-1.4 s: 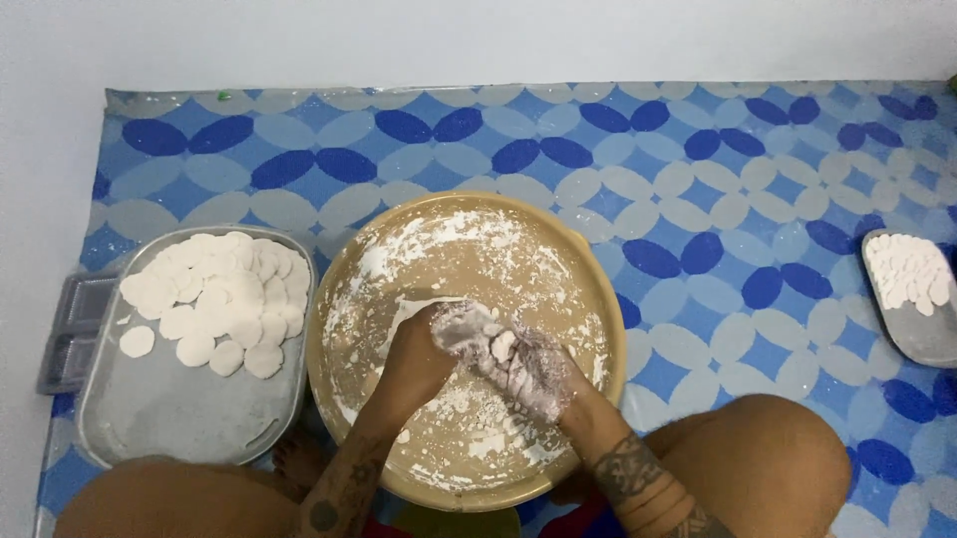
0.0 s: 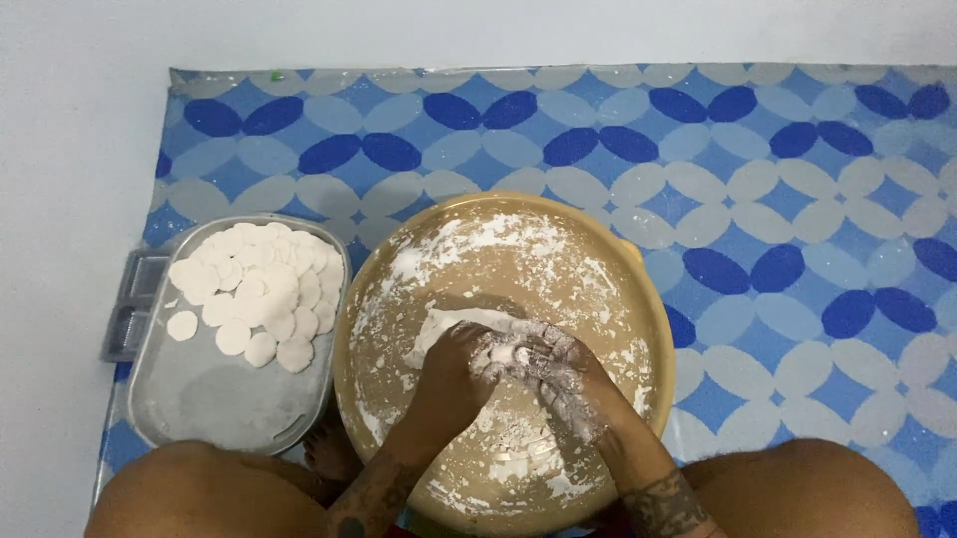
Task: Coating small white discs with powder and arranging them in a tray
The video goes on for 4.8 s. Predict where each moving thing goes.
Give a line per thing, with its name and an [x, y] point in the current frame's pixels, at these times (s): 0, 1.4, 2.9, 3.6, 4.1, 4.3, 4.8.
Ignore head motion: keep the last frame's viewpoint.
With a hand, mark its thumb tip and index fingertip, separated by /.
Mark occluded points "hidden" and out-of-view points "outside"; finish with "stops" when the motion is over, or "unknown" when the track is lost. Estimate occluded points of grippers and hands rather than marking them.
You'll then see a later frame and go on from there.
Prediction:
left hand: [491, 379]/[491, 332] [500, 376]/[512, 345] [497, 387]/[495, 343] [503, 393]/[502, 349] [497, 386]/[500, 339] [485, 374]/[482, 366] [496, 365]/[492, 350]
right hand: [524, 360]/[519, 340] [518, 368]/[513, 363] [526, 381]/[529, 362] [522, 376]/[540, 359] [526, 366]/[518, 342] [524, 371]/[527, 350] [530, 359]/[530, 336]

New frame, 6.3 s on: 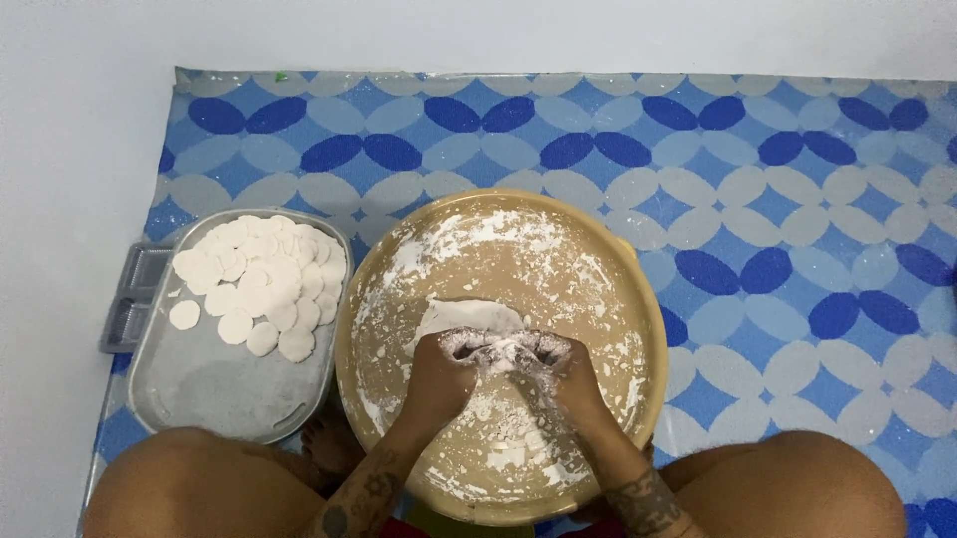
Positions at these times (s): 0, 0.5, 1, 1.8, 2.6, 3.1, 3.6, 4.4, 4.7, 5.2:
left hand: [491, 355]/[496, 348] [492, 363]/[481, 341] [487, 360]/[481, 345] [486, 348]/[487, 340] [486, 362]/[483, 354] [477, 369]/[468, 337] [491, 361]/[478, 328] [491, 354]/[484, 349] [488, 360]/[484, 347] [493, 360]/[485, 339]
right hand: [510, 368]/[513, 356] [523, 358]/[520, 342] [510, 373]/[512, 355] [508, 360]/[507, 354] [516, 362]/[517, 356] [520, 377]/[522, 341] [516, 365]/[515, 340] [515, 355]/[513, 340] [511, 361]/[510, 349] [525, 345]/[522, 341]

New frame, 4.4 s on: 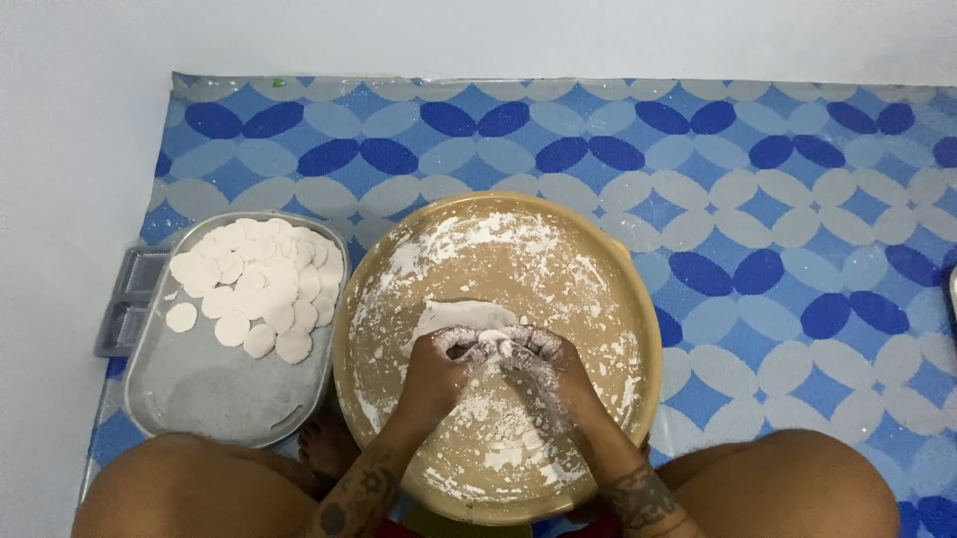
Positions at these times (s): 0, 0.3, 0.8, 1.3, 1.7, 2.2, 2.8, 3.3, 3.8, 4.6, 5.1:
small white dough disc: [495, 345] [496, 354] [506, 346] [501, 364] [507, 345] [494, 365] [492, 350] [497, 355] [496, 350] [496, 343] [491, 358]
left hand: [488, 354]/[481, 349] [485, 360]/[481, 348] [490, 361]/[481, 340] [492, 362]/[477, 342] [474, 369]/[488, 355] [488, 359]/[482, 350] [491, 356]/[478, 326] [486, 358]/[482, 333] [493, 369]/[487, 333] [463, 359]/[466, 335] [477, 362]/[473, 356]
right hand: [511, 355]/[509, 340] [508, 360]/[506, 349] [521, 345]/[518, 341] [504, 361]/[506, 364] [513, 357]/[508, 353] [507, 371]/[504, 372] [513, 355]/[522, 319] [510, 363]/[509, 358] [509, 363]/[508, 353] [510, 355]/[509, 353] [503, 361]/[503, 363]

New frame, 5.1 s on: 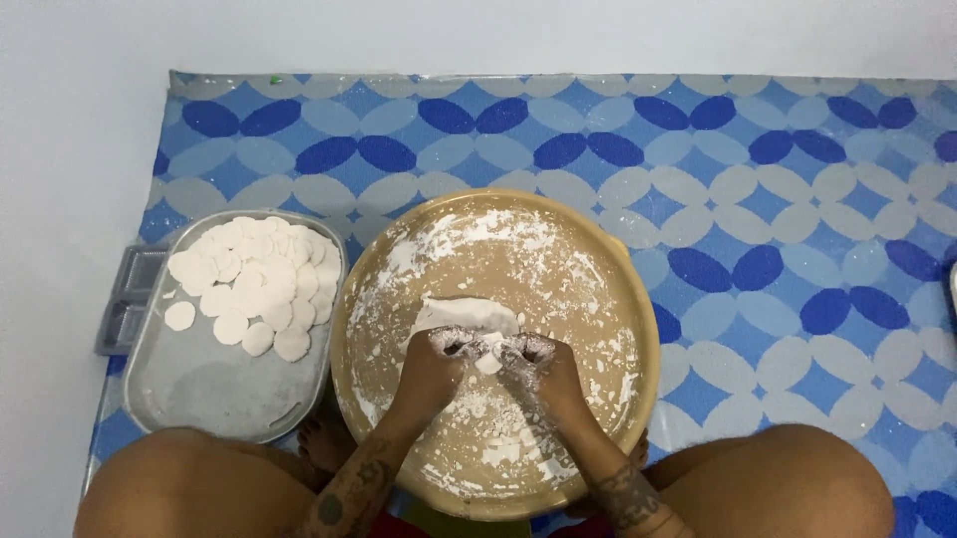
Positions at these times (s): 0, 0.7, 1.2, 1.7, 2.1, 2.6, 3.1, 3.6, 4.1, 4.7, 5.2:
small white dough disc: [489, 356] [497, 349] [493, 356] [499, 344] [507, 333] [491, 345] [481, 352] [397, 336] [262, 327] [273, 341] [297, 345]
left hand: [475, 359]/[471, 353] [487, 364]/[478, 332] [477, 354]/[476, 342] [481, 353]/[482, 340] [484, 360]/[476, 336] [470, 358]/[471, 356] [464, 367]/[462, 359] [356, 361]/[364, 344] [220, 344]/[226, 332] [264, 316]/[264, 315] [462, 358]/[460, 303]
right hand: [500, 359]/[500, 361] [506, 362]/[509, 337] [506, 353]/[502, 350] [503, 347]/[506, 323] [514, 347]/[522, 320] [498, 368]/[504, 338] [495, 379]/[493, 362] [399, 339]/[404, 329] [236, 324]/[247, 311] [335, 324]/[339, 312] [533, 378]/[526, 350]

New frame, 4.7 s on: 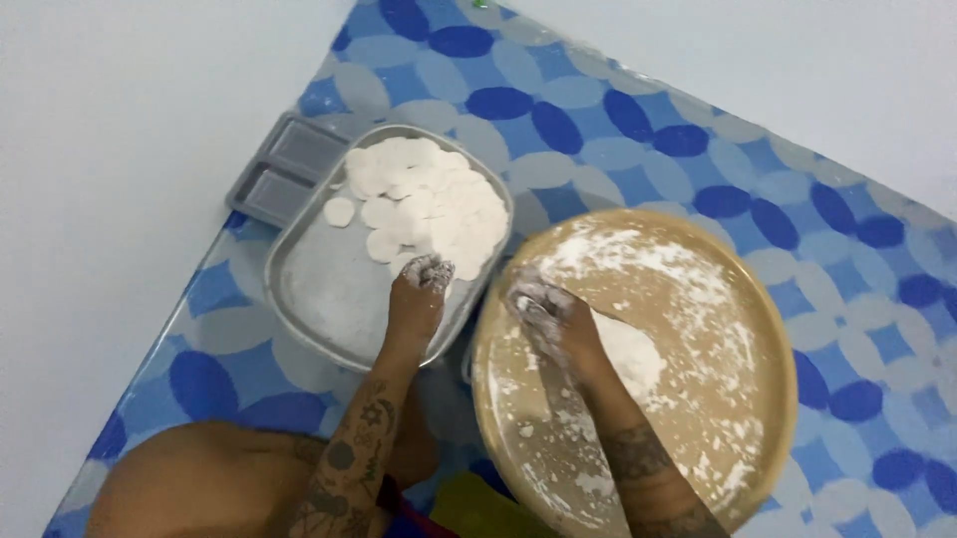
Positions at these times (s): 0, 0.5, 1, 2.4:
small white dough disc: [425, 284] [445, 298] stops
left hand: [450, 266]/[436, 259] [614, 387]/[629, 331] [612, 390]/[630, 338] [615, 396]/[628, 340]
right hand: [525, 307]/[523, 293] [675, 436]/[671, 403] [640, 407]/[662, 381] [692, 406]/[686, 396]

